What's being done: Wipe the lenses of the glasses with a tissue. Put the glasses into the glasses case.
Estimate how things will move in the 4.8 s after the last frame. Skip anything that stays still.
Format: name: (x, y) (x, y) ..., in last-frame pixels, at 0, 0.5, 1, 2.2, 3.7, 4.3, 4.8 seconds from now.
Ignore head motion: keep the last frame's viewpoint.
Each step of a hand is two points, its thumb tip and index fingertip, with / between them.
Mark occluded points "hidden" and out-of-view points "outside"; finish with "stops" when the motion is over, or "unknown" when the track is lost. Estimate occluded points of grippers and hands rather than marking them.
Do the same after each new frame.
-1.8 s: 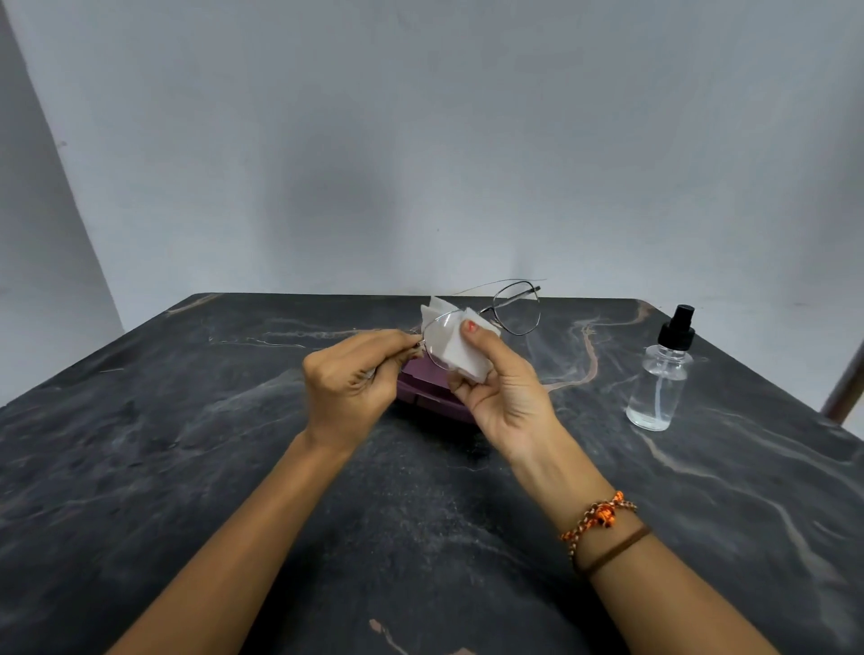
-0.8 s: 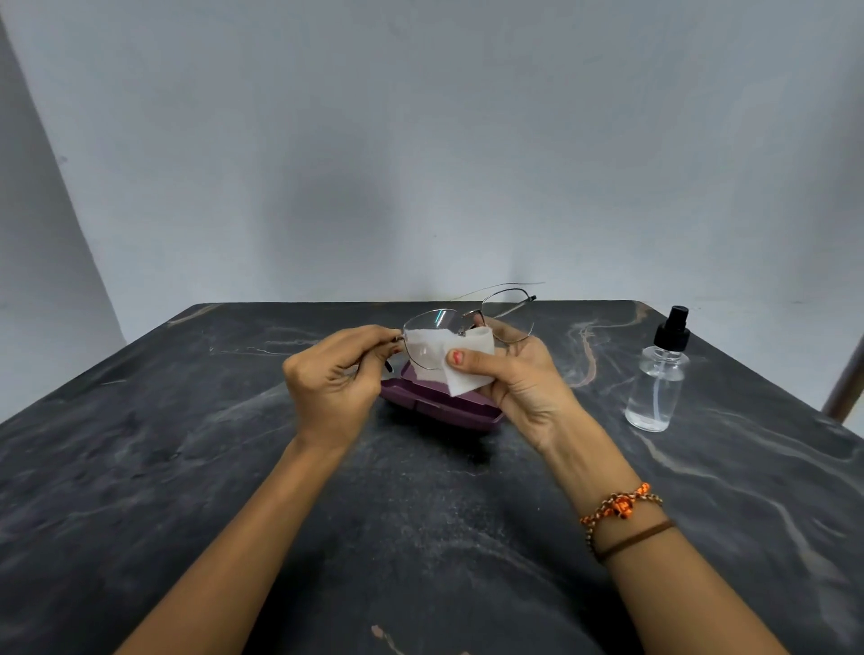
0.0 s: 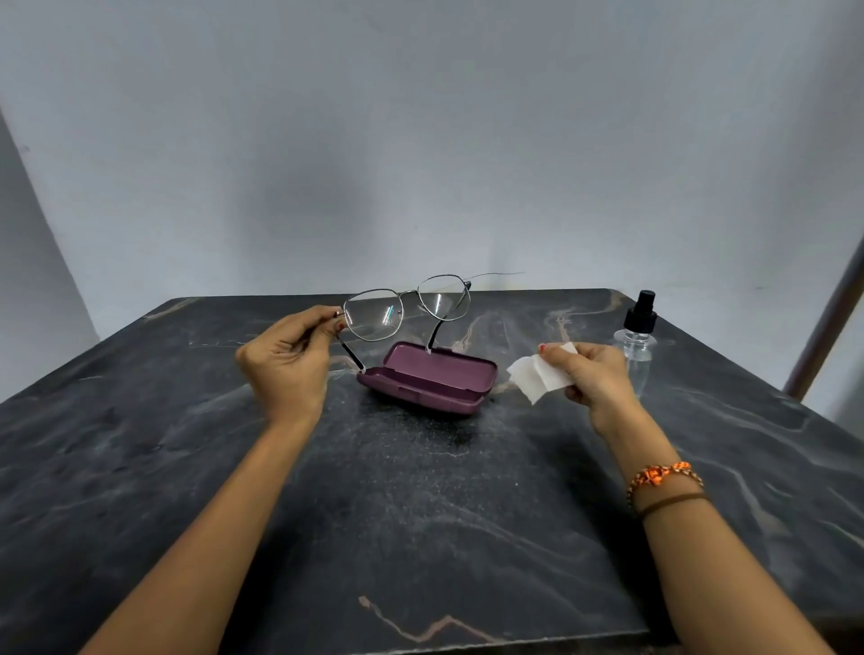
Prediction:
wire-frame glasses: (408, 307) (401, 299) (408, 304) (452, 331) (436, 338) (305, 410) (298, 431)
white tissue: (540, 373) (541, 396) (536, 407) (562, 400) stops
left hand: (338, 320)/(318, 293) (326, 310)/(305, 286) (329, 309)/(306, 283) (371, 319)/(360, 299) (364, 319)/(378, 313) (249, 392)/(246, 392) (241, 424)/(241, 408)
right hand: (537, 346)/(538, 353) (536, 370)/(549, 358) (534, 388)/(545, 363) (514, 311)/(505, 309) (492, 331)/(491, 331) (379, 390)/(372, 398) (372, 406)/(362, 403)

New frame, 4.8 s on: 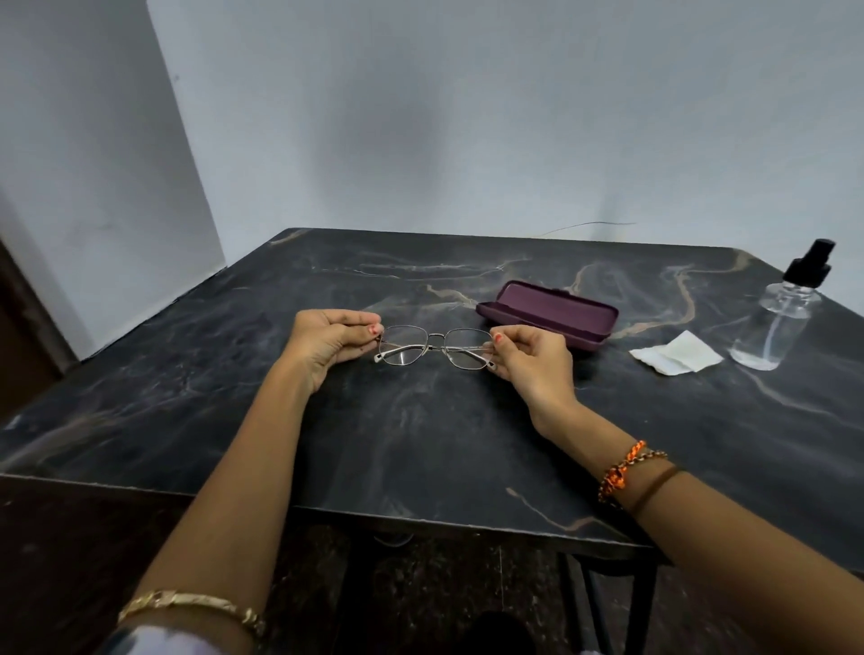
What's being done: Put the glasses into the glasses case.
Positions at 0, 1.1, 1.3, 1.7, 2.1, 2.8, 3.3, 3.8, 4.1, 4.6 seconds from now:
white tissue: (678, 354) (678, 354) (678, 354) (678, 354) (678, 354) (650, 361) (641, 352) (689, 313) (655, 283) (542, 270)
left hand: (377, 337)/(378, 323) (362, 301)/(360, 310) (407, 285)/(406, 292) (499, 270)/(480, 282) (498, 286)/(479, 318) (525, 282)/(508, 280) (543, 289)/(529, 276) (565, 288)/(557, 271) (583, 276)/(588, 263) (538, 242)/(553, 246)
right hand: (497, 335)/(487, 331) (512, 325)/(507, 312) (566, 326)/(570, 309) (582, 329)/(606, 318) (598, 336)/(615, 329) (663, 339)/(664, 346) (653, 350)/(663, 361) (738, 289)/(720, 301) (701, 259)/(692, 261) (581, 254)/(550, 261)

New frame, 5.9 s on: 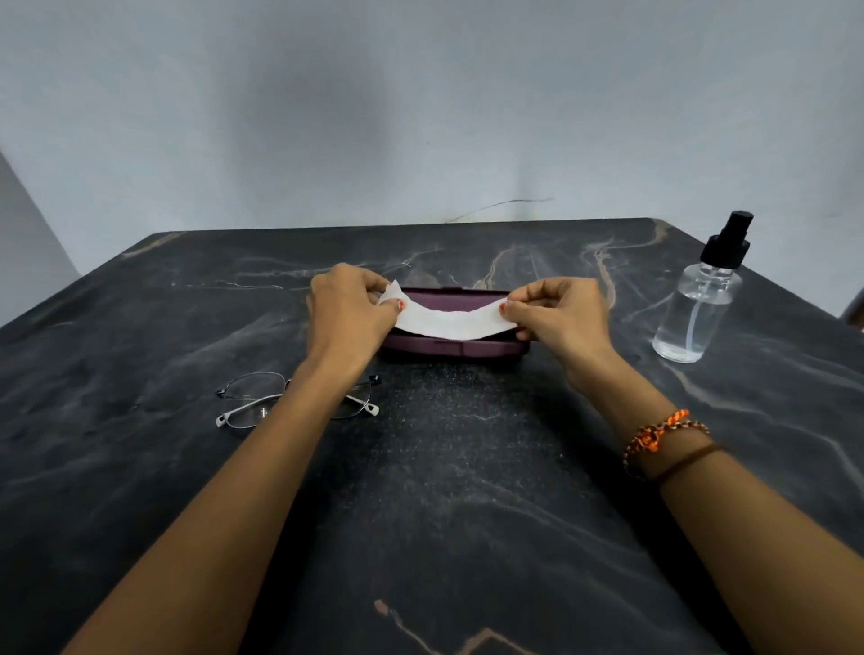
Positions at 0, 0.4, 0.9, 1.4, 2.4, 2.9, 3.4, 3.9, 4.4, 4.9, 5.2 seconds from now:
wire-frame glasses: (297, 400) (297, 400) (297, 400) (297, 400) (297, 400) (297, 400) (297, 400) (297, 400) (297, 400) (299, 394) (290, 384)
white tissue: (451, 320) (452, 336) (451, 343) (452, 348) (459, 350) (463, 346) (485, 365) (499, 376) stops
purple glasses case: (454, 325) (454, 325) (454, 325) (454, 325) (454, 325) (454, 325) (469, 335) stops
left hand: (400, 296)/(385, 277) (399, 323)/(390, 314) (402, 337)/(388, 321) (404, 353)/(393, 320) (393, 335)/(393, 335) (400, 331)/(393, 327) (409, 356)/(408, 349) (432, 318)/(400, 327) (249, 313)/(244, 349) (238, 358)/(229, 394) (225, 347)/(231, 391)
right hand: (500, 305)/(509, 303) (504, 322)/(506, 312) (500, 330)/(506, 317) (508, 335)/(502, 320) (496, 334)/(505, 335) (513, 341)/(509, 335) (530, 348)/(526, 336) (506, 303)/(534, 296) (386, 367)/(380, 350) (377, 371)/(381, 357) (374, 365)/(379, 355)

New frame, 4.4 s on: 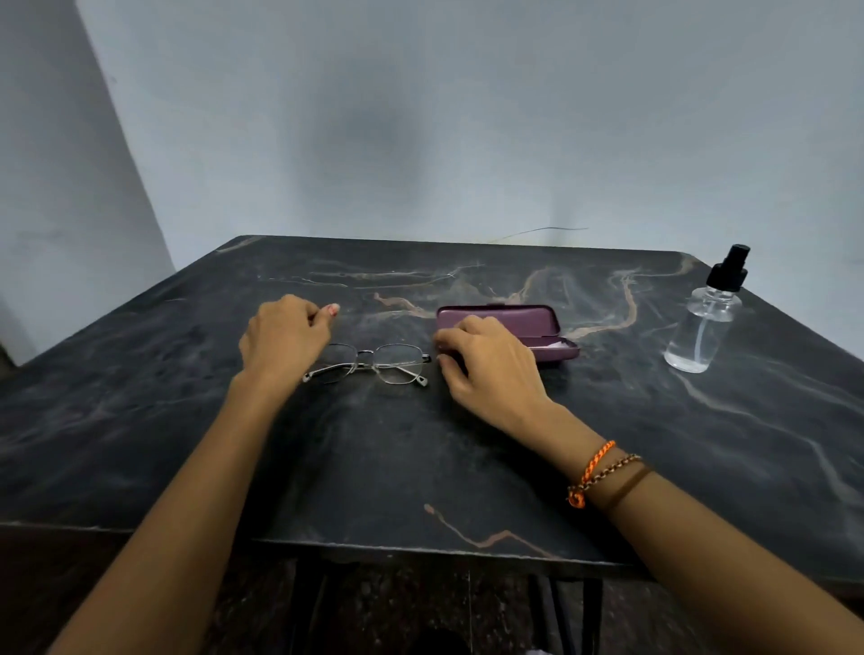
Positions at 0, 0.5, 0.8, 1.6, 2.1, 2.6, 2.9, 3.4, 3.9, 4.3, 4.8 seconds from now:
wire-frame glasses: (365, 363) (367, 363) (363, 353) (509, 308) (507, 333) (509, 341) (509, 343) stops
left hand: (334, 298)/(325, 327) (320, 333)/(311, 360) (313, 323)/(314, 357) (450, 286)/(453, 304) (457, 314)/(457, 326) (461, 324)/(459, 329) (462, 327)/(457, 328) (470, 351)/(453, 332) (464, 366)/(448, 316) (468, 371)/(448, 304) (470, 369)/(461, 304)
right hand: (438, 347)/(433, 336) (429, 352)/(431, 343) (428, 346)/(431, 339) (563, 307)/(562, 309) (559, 331)/(555, 333) (564, 346)/(561, 346) (565, 349)/(562, 343) (562, 348)/(556, 341) (558, 337)/(581, 298) (547, 381)/(566, 290) (550, 375)/(570, 310)

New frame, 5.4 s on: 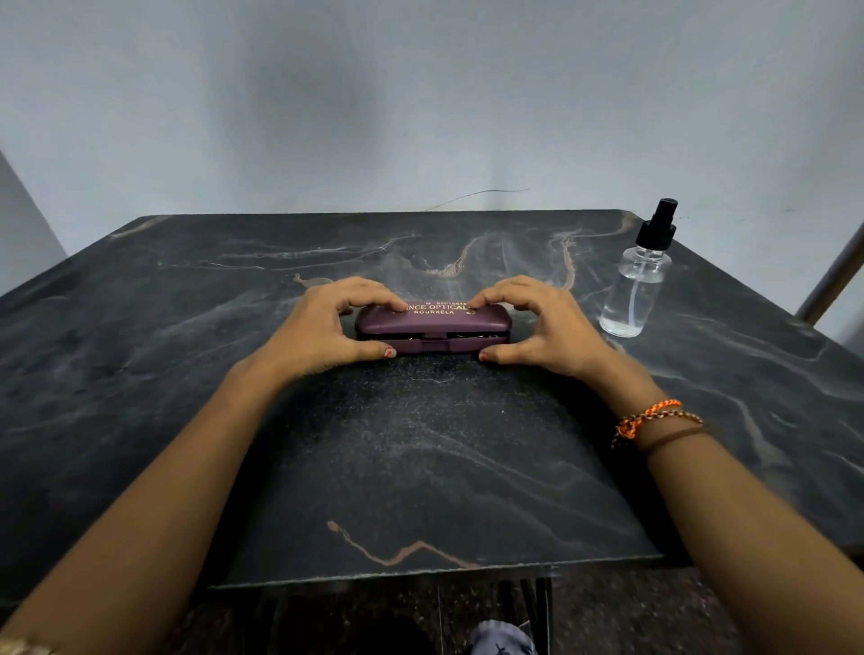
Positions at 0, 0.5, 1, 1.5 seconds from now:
left hand: (395, 353)/(407, 303) (392, 354)/(396, 301) (386, 359)/(389, 310) (386, 357)/(391, 315)

